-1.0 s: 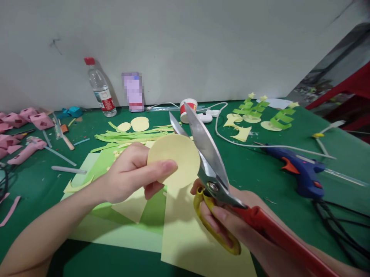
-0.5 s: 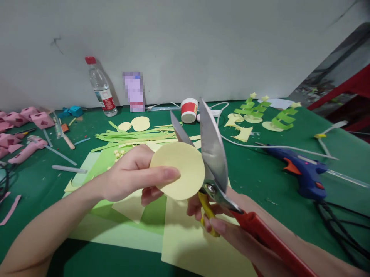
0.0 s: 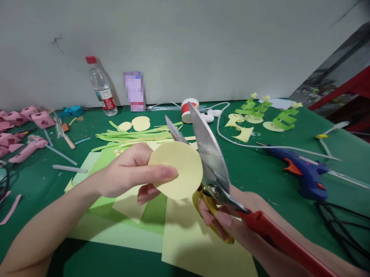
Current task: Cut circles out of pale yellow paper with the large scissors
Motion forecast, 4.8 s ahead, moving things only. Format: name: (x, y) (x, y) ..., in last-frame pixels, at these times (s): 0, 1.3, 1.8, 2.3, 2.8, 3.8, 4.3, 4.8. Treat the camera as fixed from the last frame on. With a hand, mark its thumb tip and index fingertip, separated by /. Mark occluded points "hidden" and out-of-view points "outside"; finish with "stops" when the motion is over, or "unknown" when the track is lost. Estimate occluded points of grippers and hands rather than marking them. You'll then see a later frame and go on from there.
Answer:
large scissors with red and yellow handles: hidden (213, 195) (232, 168) (229, 183) stops
pale yellow paper circle stack: (176, 170) (165, 172) (186, 171) (193, 169) (213, 156) (218, 153) (215, 159) (205, 161)
pale yellow paper circle: hidden hidden hidden hidden (192, 157) (184, 145) (188, 157) (187, 161)
left hand: (179, 172)/(143, 201) (166, 176)/(128, 197) (188, 175)/(163, 193) (195, 172)/(173, 192) (199, 166)/(198, 176) (192, 160)/(185, 122) (193, 163)/(193, 153) (189, 154)/(182, 165)

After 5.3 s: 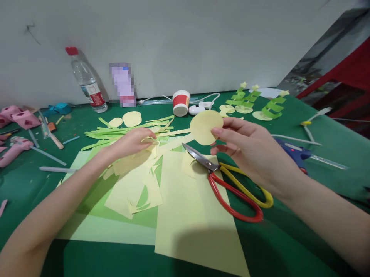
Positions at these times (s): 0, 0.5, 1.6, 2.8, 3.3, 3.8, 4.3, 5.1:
pale yellow paper circle stack: (206, 128) (220, 118) (195, 145) (159, 132) (111, 121) stops
pale yellow paper circle: (148, 140) (136, 119) (131, 119) stops
short green paper strip: (103, 122) (103, 122) (103, 122) (103, 122) (103, 123) (102, 124) (96, 128) hidden
left hand: (153, 142)/(157, 141) (148, 122)/(148, 123) (191, 147)/(200, 152) (153, 126)/(153, 129) (115, 118)/(114, 117) (109, 123)/(108, 121) (105, 124)/(104, 122) (143, 155)/(146, 145)
right hand: (208, 128)/(210, 129) (219, 122)/(219, 122) (195, 143)/(197, 142) (180, 159)/(182, 161) (180, 166)/(175, 169) (182, 165)/(179, 168) (183, 161)/(180, 165) (192, 178)/(184, 161)

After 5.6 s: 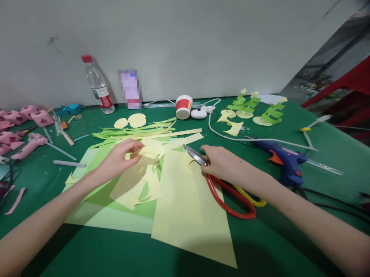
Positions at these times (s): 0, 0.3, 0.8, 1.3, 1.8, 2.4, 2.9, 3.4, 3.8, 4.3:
large scissors with red and yellow handles: (210, 172) (223, 162) (227, 182) stops
large pale yellow paper sheet: (188, 199) (188, 199) (188, 199) (188, 199) (188, 199) (188, 199) (191, 198) (171, 149) (168, 130) (188, 177)
pale yellow paper scrap with round cutout: (146, 189) (148, 193) (147, 191) (138, 201) (152, 171) (168, 148) (171, 134) stops
small pale yellow paper offcut: (187, 163) (187, 163) (185, 161) (189, 169) (180, 159) (177, 146) hidden hidden hidden hidden
left hand: (142, 156)/(145, 152) (143, 199)/(151, 189) (155, 201)/(159, 170) (148, 200)/(144, 187) (157, 169)/(148, 174) (148, 156)/(151, 160) (172, 248)/(179, 229) (125, 170)/(128, 169) (126, 164)/(126, 162) (164, 158)/(160, 159)
right hand: (200, 163)/(202, 161) (214, 157)/(219, 156) (185, 161)/(175, 158) (190, 169)/(190, 166) (178, 160)/(180, 162) (169, 147)/(168, 146) (191, 154)/(190, 151) (200, 145)/(196, 145) (214, 129)/(213, 134) (206, 151)/(192, 158)

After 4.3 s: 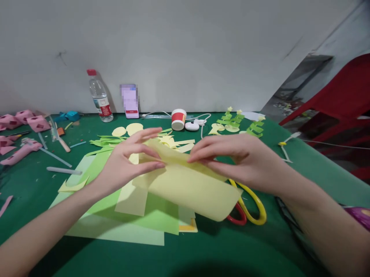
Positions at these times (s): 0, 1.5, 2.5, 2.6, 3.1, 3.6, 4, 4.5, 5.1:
large pale yellow paper sheet: (185, 183) (177, 164) (180, 166) (180, 167) (183, 169) (187, 171) (170, 213) (184, 213) (180, 227)
left hand: (164, 166)/(160, 167) (173, 158)/(173, 150) (172, 162)/(173, 157) (172, 162)/(174, 156) (171, 154)/(172, 154) (166, 142)/(164, 151) (175, 181)/(163, 185) (178, 185)/(170, 191) (183, 193)/(170, 203)
right hand: (200, 160)/(188, 166) (198, 156)/(192, 161) (210, 153)/(226, 180) (211, 154)/(226, 181) (214, 147)/(236, 172) (204, 137)/(208, 148) (190, 178)/(186, 177) (194, 176)/(198, 182) (195, 188)/(198, 198)

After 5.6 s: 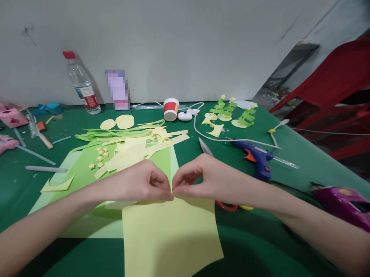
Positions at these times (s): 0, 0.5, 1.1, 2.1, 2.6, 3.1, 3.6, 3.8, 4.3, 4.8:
large pale yellow paper sheet: (171, 235) (162, 232) (165, 222) (185, 204) (175, 204) (191, 191) (178, 191) (176, 199) (162, 183) (183, 210)
left hand: (173, 199)/(160, 205) (164, 199)/(151, 205) (172, 194)/(167, 201) (162, 167)/(167, 171) (170, 175)/(171, 179) (151, 160)/(153, 165) (169, 177)/(168, 188) (169, 181)/(165, 195) (134, 175)/(134, 185) (167, 199)/(163, 219)
right hand: (178, 192)/(174, 199) (191, 186)/(192, 194) (172, 191)/(177, 203) (186, 173)/(190, 178) (178, 176)/(182, 190) (198, 176)/(198, 184) (179, 168)/(175, 175) (180, 171)/(178, 181) (207, 153)/(204, 156) (183, 175)/(182, 172)

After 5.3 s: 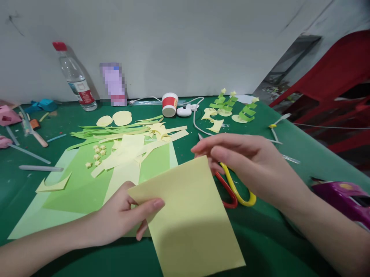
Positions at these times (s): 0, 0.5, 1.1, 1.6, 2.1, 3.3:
large pale yellow paper sheet: (191, 220) (169, 218) (166, 158) (169, 157) (166, 154) (172, 204)
left hand: (165, 203)/(154, 231) (160, 196)/(170, 197) (142, 173)/(145, 157) (144, 169)/(143, 150) (147, 171)/(151, 170) (163, 177)/(166, 182)
right hand: (201, 152)/(194, 157) (194, 167)/(196, 177) (213, 130)/(203, 138) (221, 136)/(210, 150) (219, 131)/(206, 147) (172, 180)/(172, 183)

